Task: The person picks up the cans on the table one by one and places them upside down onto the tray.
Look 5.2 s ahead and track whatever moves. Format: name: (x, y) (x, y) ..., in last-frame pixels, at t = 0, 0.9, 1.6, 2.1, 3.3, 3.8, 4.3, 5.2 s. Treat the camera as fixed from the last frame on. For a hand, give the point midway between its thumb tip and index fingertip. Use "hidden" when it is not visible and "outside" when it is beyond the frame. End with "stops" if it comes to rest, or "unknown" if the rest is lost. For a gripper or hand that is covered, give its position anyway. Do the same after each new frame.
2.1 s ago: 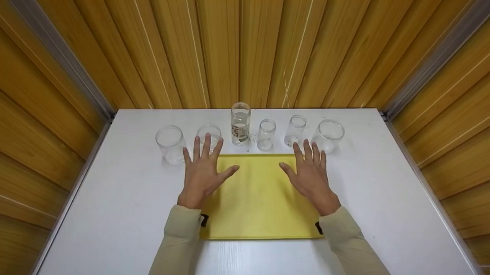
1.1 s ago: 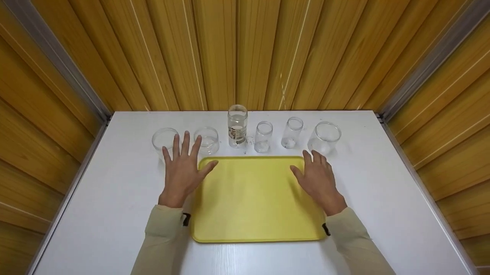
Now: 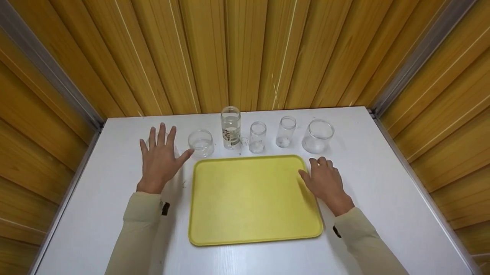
left hand: (187, 141) (181, 140) (181, 136) (178, 137) (171, 139) stops
right hand: (311, 168) (313, 175) (315, 177) (315, 182) stops

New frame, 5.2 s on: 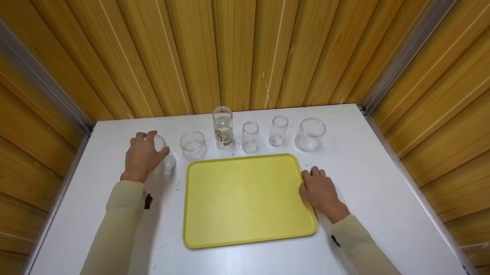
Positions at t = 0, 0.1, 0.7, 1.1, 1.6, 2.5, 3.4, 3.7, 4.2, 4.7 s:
tall wide clear plastic jar: (158, 154) (160, 153) (166, 152) (168, 152) (171, 152) (184, 151) (197, 149) (202, 151) (207, 154) (212, 154)
left hand: (164, 142) (165, 142) (166, 139) (167, 139) (167, 140) (173, 139) (181, 139) (187, 141) (191, 145) (195, 145)

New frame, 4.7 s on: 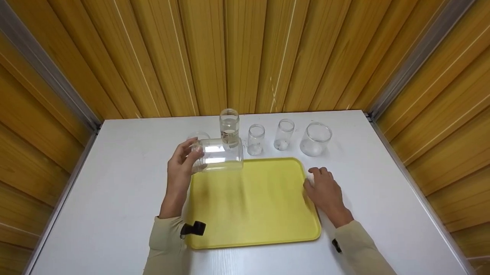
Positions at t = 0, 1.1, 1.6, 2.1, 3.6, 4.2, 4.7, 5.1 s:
tall wide clear plastic jar: (218, 155) (225, 158) (228, 159) (230, 159) (241, 161) (246, 160) (255, 159) (261, 158)
left hand: (202, 146) (208, 149) (212, 150) (213, 150) (225, 151) (222, 151) (214, 142) (211, 142)
right hand: (312, 178) (289, 161) (278, 158) (271, 156) (266, 159) (272, 157) (278, 155) (281, 155)

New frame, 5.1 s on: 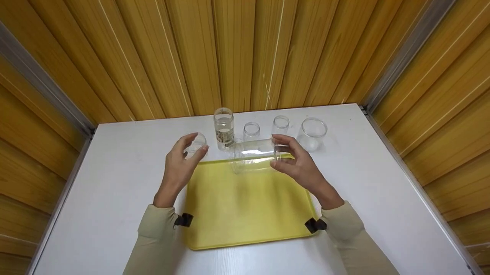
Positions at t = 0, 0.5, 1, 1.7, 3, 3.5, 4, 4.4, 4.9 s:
tall wide clear plastic jar: (256, 156) (259, 155) (261, 156) (269, 158) (280, 162) (283, 161) (286, 161) stops
left hand: (205, 142) (202, 141) (199, 142) (196, 147) (191, 160) (193, 166) (195, 170) (195, 173) (194, 176)
right hand: (277, 152) (279, 151) (279, 152) (281, 154) (284, 159) (285, 157) (287, 156) (288, 156) (290, 155)

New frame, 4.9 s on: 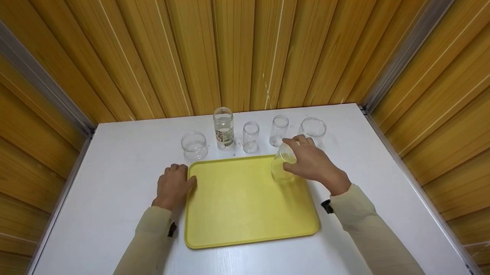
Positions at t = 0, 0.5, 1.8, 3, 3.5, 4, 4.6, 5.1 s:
right hand: (290, 154) (290, 153) (288, 152) (286, 153) (287, 151) (284, 150) (290, 142) (297, 136)

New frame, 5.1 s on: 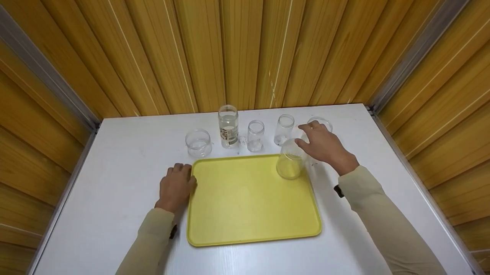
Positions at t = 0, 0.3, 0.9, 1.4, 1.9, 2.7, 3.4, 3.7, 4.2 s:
right hand: (302, 136) (307, 133) (312, 130) (317, 127) stops

